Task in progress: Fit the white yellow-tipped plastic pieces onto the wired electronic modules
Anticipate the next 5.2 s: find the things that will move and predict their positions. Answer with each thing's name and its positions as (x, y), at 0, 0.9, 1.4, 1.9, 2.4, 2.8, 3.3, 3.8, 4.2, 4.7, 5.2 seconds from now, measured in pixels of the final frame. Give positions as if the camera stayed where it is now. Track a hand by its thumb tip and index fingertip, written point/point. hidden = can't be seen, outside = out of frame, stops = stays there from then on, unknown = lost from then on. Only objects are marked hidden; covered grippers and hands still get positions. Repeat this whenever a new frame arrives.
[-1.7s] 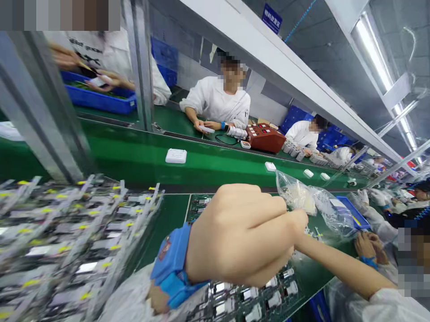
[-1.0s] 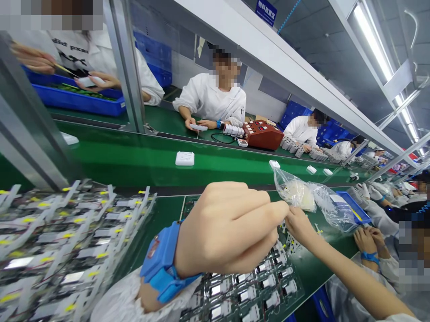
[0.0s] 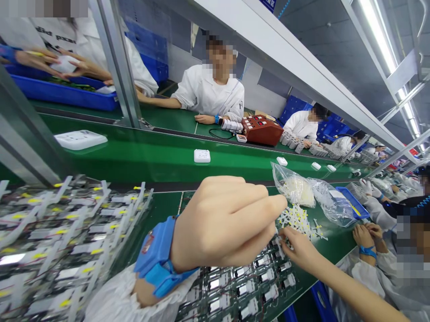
white yellow-tipped plastic piece: hidden hidden (269, 188) (266, 191) (269, 193) (266, 199) (270, 192) (270, 193) (272, 190) (274, 187) (274, 187)
wired electronic module: hidden hidden (262, 193) (262, 193) (262, 193) (262, 193) (262, 193) (263, 192) (264, 192) (270, 191) (271, 190)
left hand: (268, 208)/(287, 210) (265, 198)/(274, 207) (254, 187)/(254, 187) (244, 194)/(243, 194) (238, 170)/(238, 168) (271, 171)/(270, 170) (259, 186)/(258, 181) (262, 194)/(263, 189) (265, 193)/(263, 188) (269, 194)/(266, 193) (269, 192)/(268, 193)
right hand: (284, 243)/(279, 242) (285, 243)/(284, 244) (268, 191)/(270, 192) (268, 193)/(266, 195) (274, 196)/(270, 197) (269, 202)/(265, 204) (274, 198)/(268, 194) (273, 196)/(269, 194) (275, 194)/(272, 188) (275, 193)/(274, 187) (277, 192)/(275, 186)

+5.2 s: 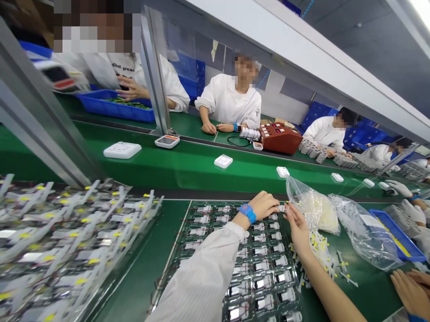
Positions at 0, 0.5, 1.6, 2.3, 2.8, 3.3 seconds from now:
white yellow-tipped plastic piece: (286, 204) (287, 204) (287, 207) (284, 210) (281, 204) (277, 205)
wired electronic module: (282, 207) (282, 207) (283, 207) (281, 210) (277, 206) (273, 210)
left hand: (280, 209)/(278, 210) (281, 209)/(279, 210) (281, 209)/(280, 208) (277, 209)/(277, 211) (277, 207)/(272, 207) (274, 209)/(269, 209)
right hand: (288, 212)/(287, 203) (288, 211)/(287, 202) (288, 213)/(287, 207) (286, 213)/(282, 212) (291, 211)/(288, 207) (290, 212)/(285, 210)

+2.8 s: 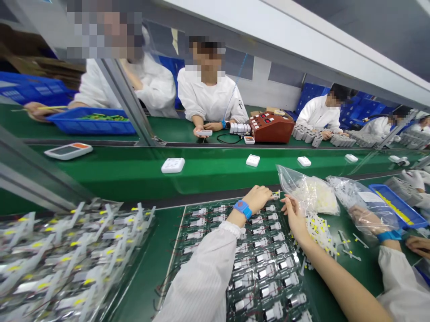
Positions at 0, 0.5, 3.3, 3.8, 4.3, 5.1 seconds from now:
left hand: (273, 198)/(270, 198) (272, 200)/(267, 201) (269, 200)/(270, 192) (270, 203)/(269, 196) (266, 212)/(268, 211) (270, 216)/(270, 214)

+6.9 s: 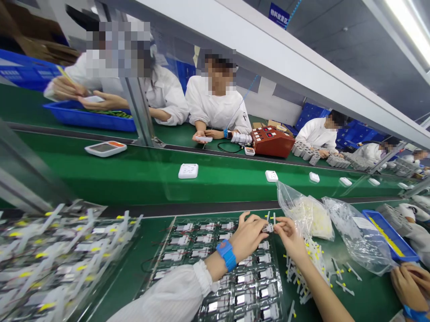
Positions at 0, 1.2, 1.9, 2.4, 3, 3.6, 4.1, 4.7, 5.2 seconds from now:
white yellow-tipped plastic piece: hidden hidden (278, 224) (277, 220) (277, 224) (276, 223) (271, 230) (270, 235) (268, 234)
wired electronic module: (266, 243) (266, 243) (266, 243) (271, 240) (274, 233) (275, 233) (267, 238) (265, 235) (264, 234)
left hand: (265, 230)/(268, 229) (266, 242)/(267, 229) (266, 252)/(264, 244) (268, 242)/(266, 245) (269, 235)/(271, 242) (271, 235)/(270, 247) (266, 243)/(261, 246) (261, 218)/(252, 230) (264, 221)/(261, 230)
right hand: (275, 225)/(275, 221) (292, 234)/(284, 231) (282, 224)/(278, 221) (279, 226)/(278, 217) (279, 226)/(282, 224) (279, 226)/(286, 227) (273, 233)/(276, 225) (272, 240)/(270, 235) (270, 241)/(271, 235)

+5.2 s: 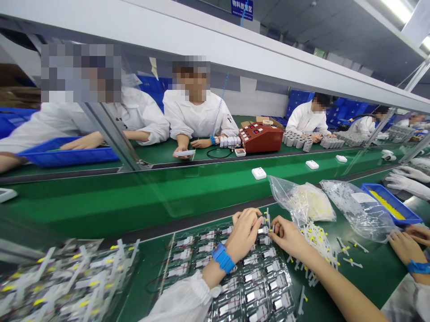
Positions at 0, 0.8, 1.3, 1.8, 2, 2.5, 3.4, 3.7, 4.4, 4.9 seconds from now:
white yellow-tipped plastic piece: hidden hidden hidden hidden hidden (289, 256) (279, 221) (278, 214) stops
wired electronic module: (265, 241) (265, 241) (265, 241) (265, 241) (265, 241) (265, 241) (269, 242) (271, 227) stops
left hand: (260, 218)/(259, 227) (280, 261)/(290, 250) (282, 270)/(294, 259) (277, 268)/(291, 260) (267, 250)/(272, 253) (270, 260)/(267, 257) (268, 243)/(268, 240) (267, 229)/(265, 227) (266, 227)/(266, 229) (267, 228)/(267, 230)
right hand: (272, 234)/(272, 229) (264, 245)/(256, 254) (268, 257)/(264, 265) (276, 250)/(273, 264) (289, 243)/(284, 248) (298, 254)/(291, 257) (277, 226)/(278, 221) (278, 220)/(280, 216) stops

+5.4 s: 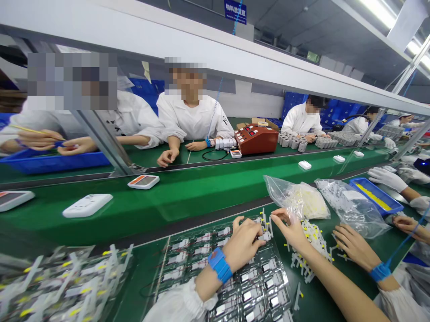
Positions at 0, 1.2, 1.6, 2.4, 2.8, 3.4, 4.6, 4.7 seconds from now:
white yellow-tipped plastic piece: (271, 224) (267, 233) (267, 238) stops
white yellow-tipped plastic piece: (298, 295) (298, 295) (298, 295) (301, 251) (291, 251) (285, 249) (275, 258) (275, 257)
wired electronic module: (261, 242) (261, 242) (261, 242) (265, 264) (270, 265) (269, 264) (258, 268) (258, 268)
left hand: (263, 240)/(261, 240) (275, 275)/(272, 255) (275, 269)/(273, 262) (281, 257)/(283, 276) (282, 261)/(280, 281) (279, 263)/(277, 283) (270, 267)/(265, 258) (269, 265)/(265, 257)
right hand: (273, 217)/(273, 215) (268, 227)/(266, 234) (291, 277)/(288, 283) (305, 261)/(306, 255) (295, 256)/(298, 250) (290, 257)/(289, 253) (279, 261)/(279, 260) (279, 261)/(279, 258)

